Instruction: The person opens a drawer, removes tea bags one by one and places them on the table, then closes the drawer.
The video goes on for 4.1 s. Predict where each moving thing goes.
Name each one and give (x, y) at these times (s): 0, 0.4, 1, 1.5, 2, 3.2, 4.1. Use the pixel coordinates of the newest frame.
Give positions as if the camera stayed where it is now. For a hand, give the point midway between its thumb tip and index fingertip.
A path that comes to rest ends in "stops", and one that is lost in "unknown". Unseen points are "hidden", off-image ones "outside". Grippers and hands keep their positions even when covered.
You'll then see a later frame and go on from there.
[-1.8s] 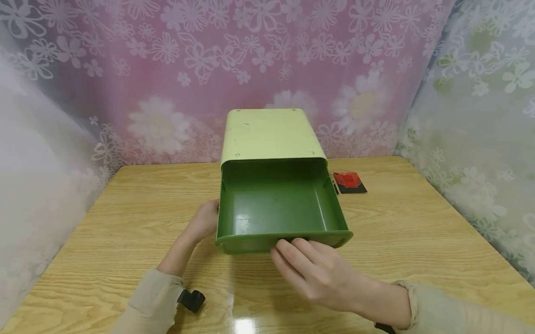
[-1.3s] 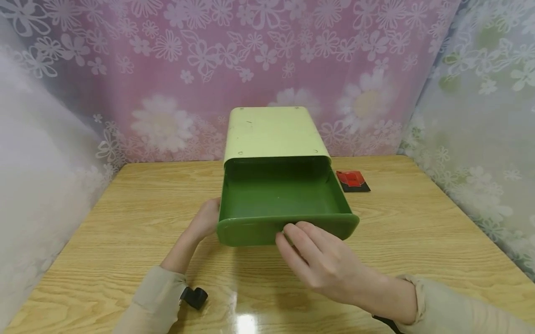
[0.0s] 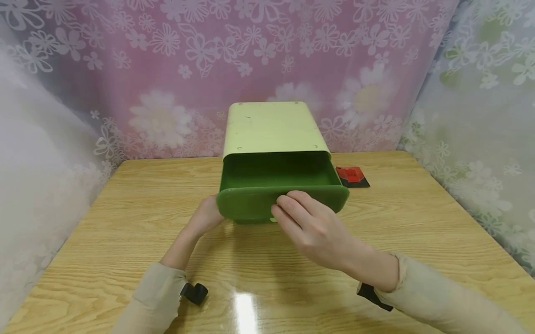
green plastic drawer with round knob: (280, 188) (279, 183) (277, 177) (276, 175) (276, 172) (276, 167) (277, 166)
right hand: (282, 209) (281, 199) (281, 191) (280, 187) (281, 178) (279, 172) (276, 194)

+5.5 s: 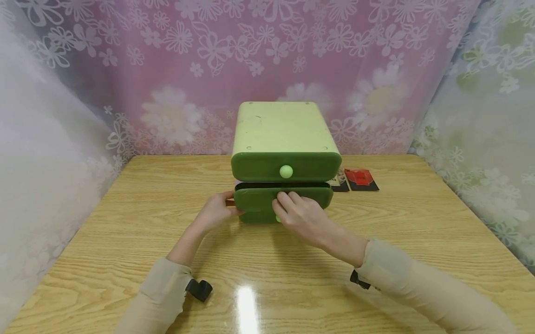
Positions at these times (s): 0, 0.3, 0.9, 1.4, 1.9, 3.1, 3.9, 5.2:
green plastic drawer with round knob: (282, 198) (283, 200) (285, 209) (286, 216) (288, 223) (287, 230) stops
right hand: (284, 202) (284, 207) (285, 222) (288, 238) (289, 252) (287, 273) (286, 284) (292, 210)

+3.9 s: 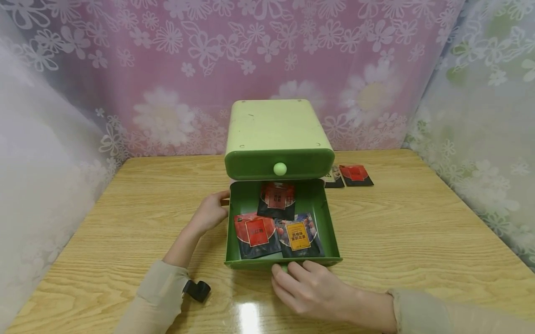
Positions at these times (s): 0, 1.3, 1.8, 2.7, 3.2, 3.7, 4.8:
dark red and black tea bag: (277, 199) (269, 200) (267, 200) (280, 192) (310, 189) (365, 170) (386, 165)
right hand: (281, 280) (286, 207) (280, 206) (298, 193) (314, 191) (383, 173) (402, 166)

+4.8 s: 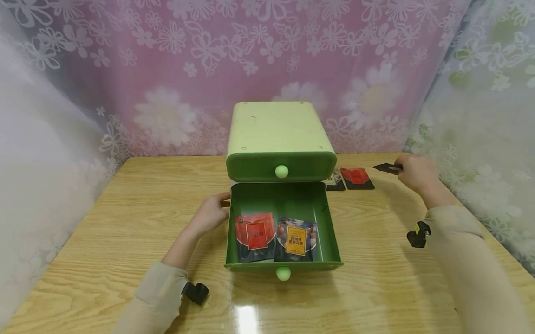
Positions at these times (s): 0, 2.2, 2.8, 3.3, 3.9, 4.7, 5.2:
dark red and black tea bag: (387, 168) (381, 179) (383, 179) stops
right hand: (402, 169) (391, 178) (364, 185) (332, 198) (298, 221) (299, 225) (301, 225)

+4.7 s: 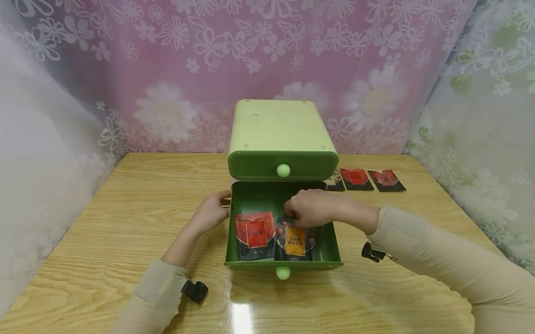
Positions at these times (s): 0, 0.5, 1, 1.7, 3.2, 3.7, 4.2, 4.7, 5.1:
dark tea bag with orange label: (295, 240) (297, 242) (302, 232) (356, 190) (343, 208) (342, 207) (343, 207) (340, 213) (340, 213)
right hand: (300, 225) (302, 225) (312, 214) (365, 173) (342, 193) (336, 195) (335, 194) (336, 192) (343, 189)

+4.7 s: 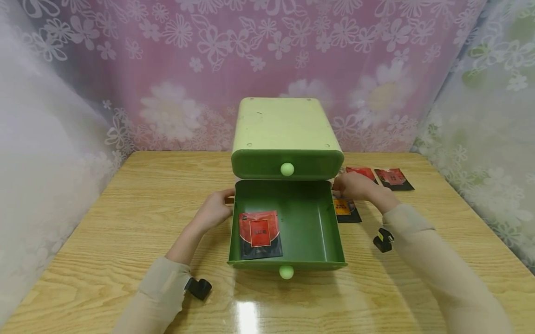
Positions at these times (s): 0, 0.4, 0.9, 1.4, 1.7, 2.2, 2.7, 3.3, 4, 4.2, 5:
bright red and black tea bag: (260, 234) (260, 234) (260, 234) (260, 234) (260, 234) (260, 234) (260, 234) (258, 240) (259, 239) (263, 239) (335, 200)
right hand: (341, 192) (348, 189) (351, 191) (329, 213) (312, 212) (282, 217) (262, 216) (261, 223) (266, 221) (272, 220) (350, 180)

